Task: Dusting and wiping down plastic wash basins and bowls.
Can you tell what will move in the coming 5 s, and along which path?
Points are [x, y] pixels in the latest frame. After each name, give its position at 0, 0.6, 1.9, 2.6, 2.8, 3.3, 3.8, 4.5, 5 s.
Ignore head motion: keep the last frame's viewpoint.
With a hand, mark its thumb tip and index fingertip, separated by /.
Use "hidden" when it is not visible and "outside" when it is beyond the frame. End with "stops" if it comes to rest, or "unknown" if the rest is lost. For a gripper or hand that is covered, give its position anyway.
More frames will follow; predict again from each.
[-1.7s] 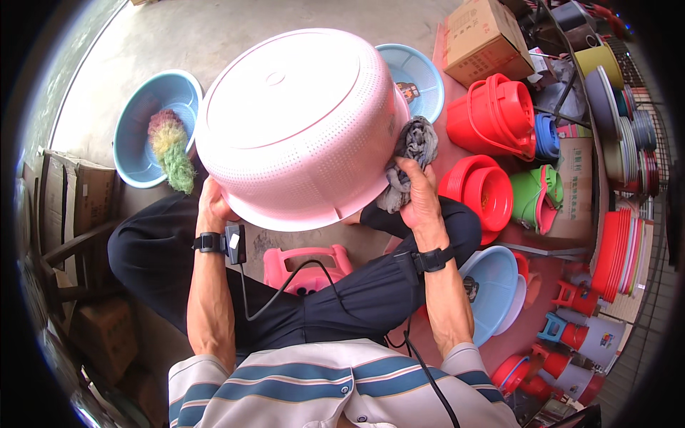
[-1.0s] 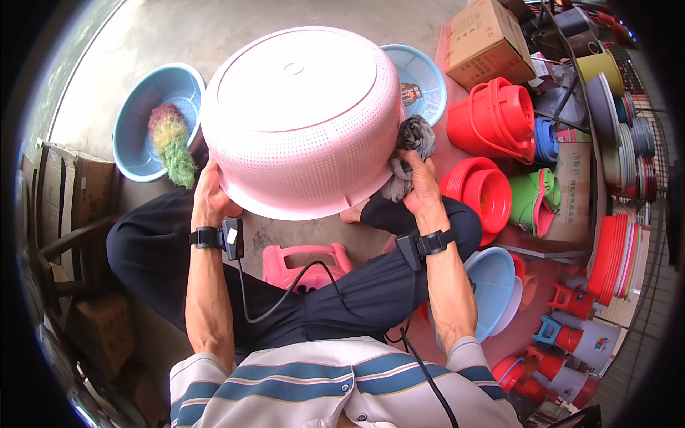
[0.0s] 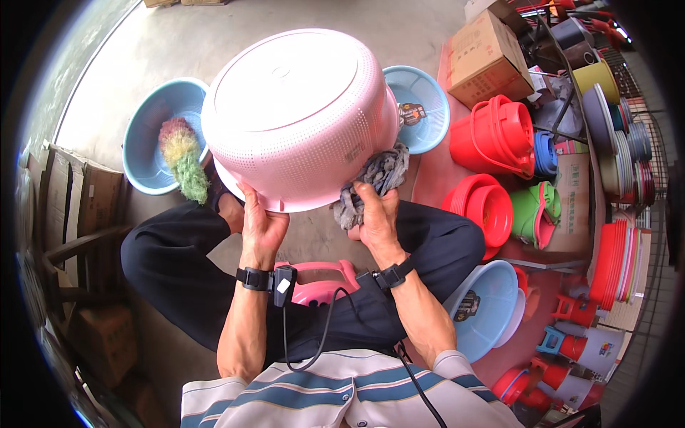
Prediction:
pink perforated plastic basin: [300, 120] [306, 132] [292, 135] [285, 133] [280, 137] [264, 130] [284, 130] stops
gray cleaning rag: [374, 182] [417, 151] [380, 180] [362, 196] [366, 196] [382, 189] [355, 223] [339, 224] [308, 237]
left hand: [237, 185]/[256, 172] [221, 178]/[244, 167] [217, 181]/[233, 171] [210, 178]/[226, 170] [207, 177]/[223, 167] [192, 174]/[208, 166] [208, 174]/[224, 162] [210, 172]/[227, 160] [217, 172]/[232, 160]
right hand: [363, 182]/[365, 175] [404, 150]/[404, 142] [375, 175]/[367, 173] [349, 203]/[357, 185] [358, 200]/[367, 179] [387, 193]/[390, 173] [376, 206]/[360, 202] [346, 193]/[339, 188] [317, 208]/[314, 206]

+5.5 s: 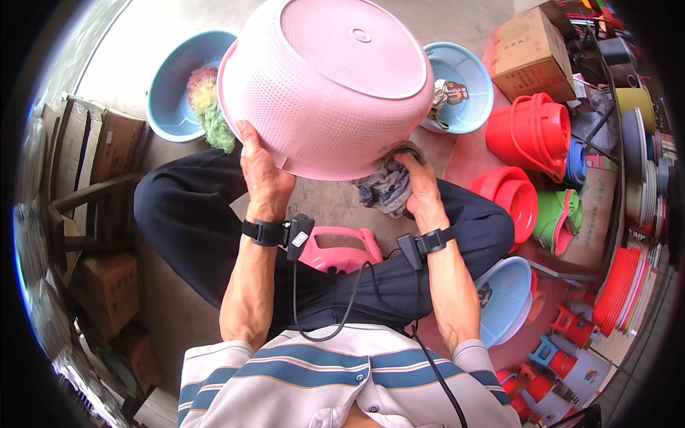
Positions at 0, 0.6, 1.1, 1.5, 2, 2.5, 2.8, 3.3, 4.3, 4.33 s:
pink perforated plastic basin: [325, 85] [333, 83] [338, 85] [347, 94] [344, 97] [340, 84] [337, 86] [333, 90] stops
gray cleaning rag: [386, 184] [356, 196] [419, 167] [411, 182] [373, 188] [398, 179] [351, 195] [398, 185] [392, 188] [389, 188]
left hand: [240, 123]/[265, 113] [235, 120]/[256, 110] [226, 110]/[246, 99] [236, 116]/[263, 106] [266, 131]/[292, 123] [257, 124]/[283, 115] [248, 127]/[271, 117] [247, 124]/[269, 114] stops
right hand: [397, 155]/[396, 150] [377, 168]/[381, 160] [425, 142]/[421, 135] [423, 155]/[420, 148] [388, 169]/[387, 163] [407, 157]/[407, 148] [372, 169]/[367, 165] [418, 161]/[413, 157] [393, 168]/[402, 155] [392, 167]/[402, 154]

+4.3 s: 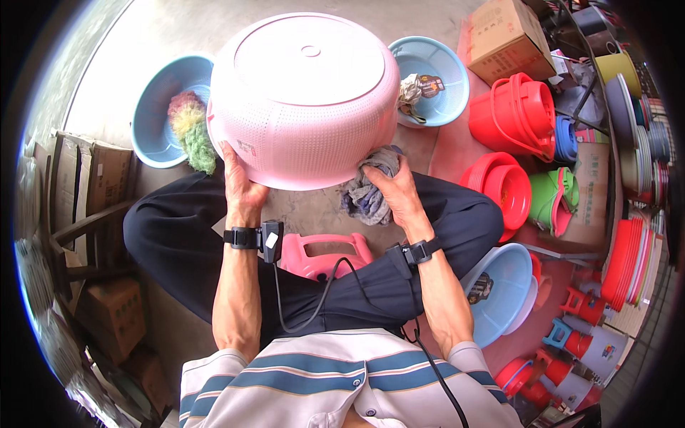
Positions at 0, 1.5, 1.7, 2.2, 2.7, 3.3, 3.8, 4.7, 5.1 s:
gray cleaning rag: [367, 189] [387, 183] [379, 188] [381, 182] [362, 201] [386, 189] [366, 187] [407, 162] [333, 200]
right hand: [367, 168]/[377, 154] [412, 155]/[403, 156] [394, 160]/[388, 158] [384, 160]/[388, 151] [374, 170]/[369, 163] [400, 162]/[394, 158] [372, 169]/[370, 165] [407, 139]/[405, 131] [344, 176]/[346, 166]

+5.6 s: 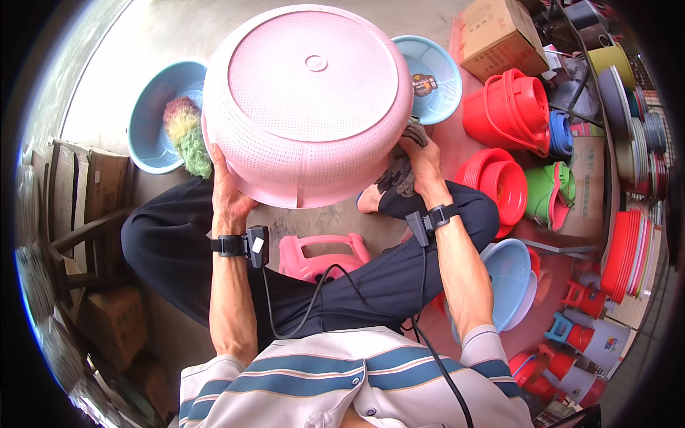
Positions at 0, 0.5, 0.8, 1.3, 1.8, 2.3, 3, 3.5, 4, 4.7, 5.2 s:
gray cleaning rag: [400, 163] [347, 199] [325, 210] [391, 184] [384, 176] [366, 186] [402, 159] [361, 187] [394, 176] [390, 177] [367, 196]
left hand: [211, 146]/[243, 137] [214, 145]/[239, 133] [217, 149]/[241, 138] [207, 140]/[234, 132] [243, 159]/[263, 148] [233, 169]/[259, 154] [226, 159]/[250, 147] [224, 159]/[245, 147] [215, 150]/[238, 141] [236, 164]/[259, 153] [221, 161]/[242, 148]
right hand: [399, 140]/[396, 134] [359, 173]/[357, 168] [344, 183]/[343, 177] [397, 155]/[393, 153] [391, 157]/[392, 153] [371, 170]/[373, 164] [402, 133]/[399, 129] [372, 159]/[370, 154] [398, 149]/[393, 147] [402, 145]/[394, 150] [386, 165]/[375, 165]

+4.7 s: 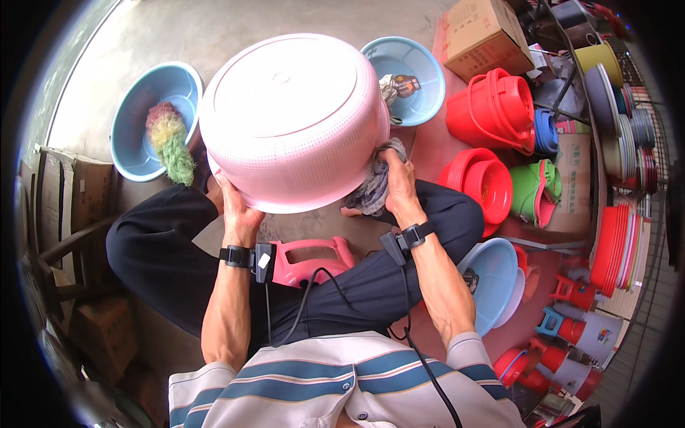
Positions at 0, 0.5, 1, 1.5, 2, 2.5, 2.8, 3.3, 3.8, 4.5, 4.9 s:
pink perforated plastic basin: [293, 122] [286, 116] [290, 118] [293, 108] [286, 118] [287, 119] [288, 120] [286, 120] [296, 114] [288, 108] [282, 107]
gray cleaning rag: [375, 181] [352, 200] [366, 193] [358, 197] [350, 203] [323, 218] [340, 213] [371, 182] [370, 183] [355, 194] [360, 189]
left hand: [220, 169]/[244, 158] [206, 166]/[227, 153] [210, 165]/[231, 153] [199, 161]/[219, 145] [208, 168]/[230, 154] [216, 166]/[235, 153] [212, 165]/[232, 153] [210, 164]/[229, 152] [211, 163]/[229, 153] [221, 165]/[242, 151] [209, 163]/[231, 147]
right hand: [387, 148]/[379, 153] [371, 169]/[360, 169] [378, 161]/[372, 158] [374, 162]/[365, 161] [363, 177]/[358, 176] [328, 192]/[326, 188] [339, 185]/[339, 180] [381, 153]/[375, 150] [374, 165]/[374, 152] [374, 168]/[366, 163] [380, 160]/[367, 160]

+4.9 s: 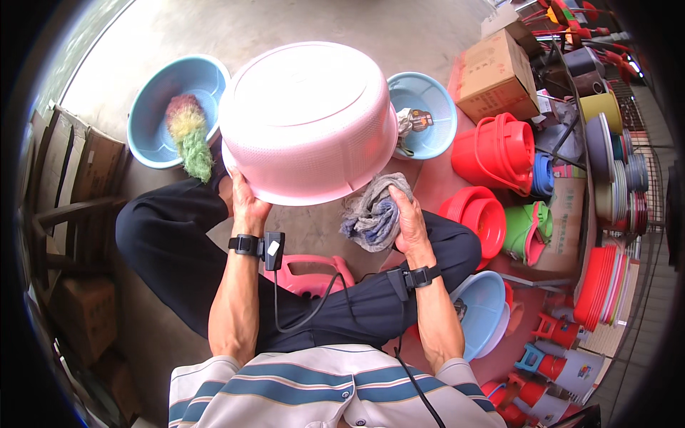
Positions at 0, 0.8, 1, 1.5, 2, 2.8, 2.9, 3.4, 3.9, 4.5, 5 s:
pink perforated plastic basin: [307, 123] [310, 124] [310, 125] [312, 124] [317, 126] [312, 137] [310, 135] [311, 124] [314, 119] [308, 122] [314, 121]
gray cleaning rag: [374, 212] [374, 222] [369, 227] [362, 220] [381, 208] [338, 225] [336, 228] [392, 189] [365, 213] [366, 211] [324, 230]
left hand: [229, 164]/[251, 152] [228, 162]/[248, 153] [229, 161]/[249, 152] [229, 159]/[248, 150] [224, 152]/[245, 143] [238, 166]/[259, 158] [236, 164]/[257, 156] [223, 156]/[250, 149] [219, 154]/[244, 143] [225, 153]/[249, 144] [223, 148]/[249, 141]
right hand: [396, 187]/[383, 186] [382, 204]/[371, 196] [375, 202]/[364, 197] [367, 196]/[360, 190] [393, 182]/[389, 171] [349, 199]/[352, 184] [351, 201]/[352, 190] [398, 160]/[396, 150] [379, 182]/[367, 180] [376, 184]/[372, 182] [341, 203]/[342, 188]

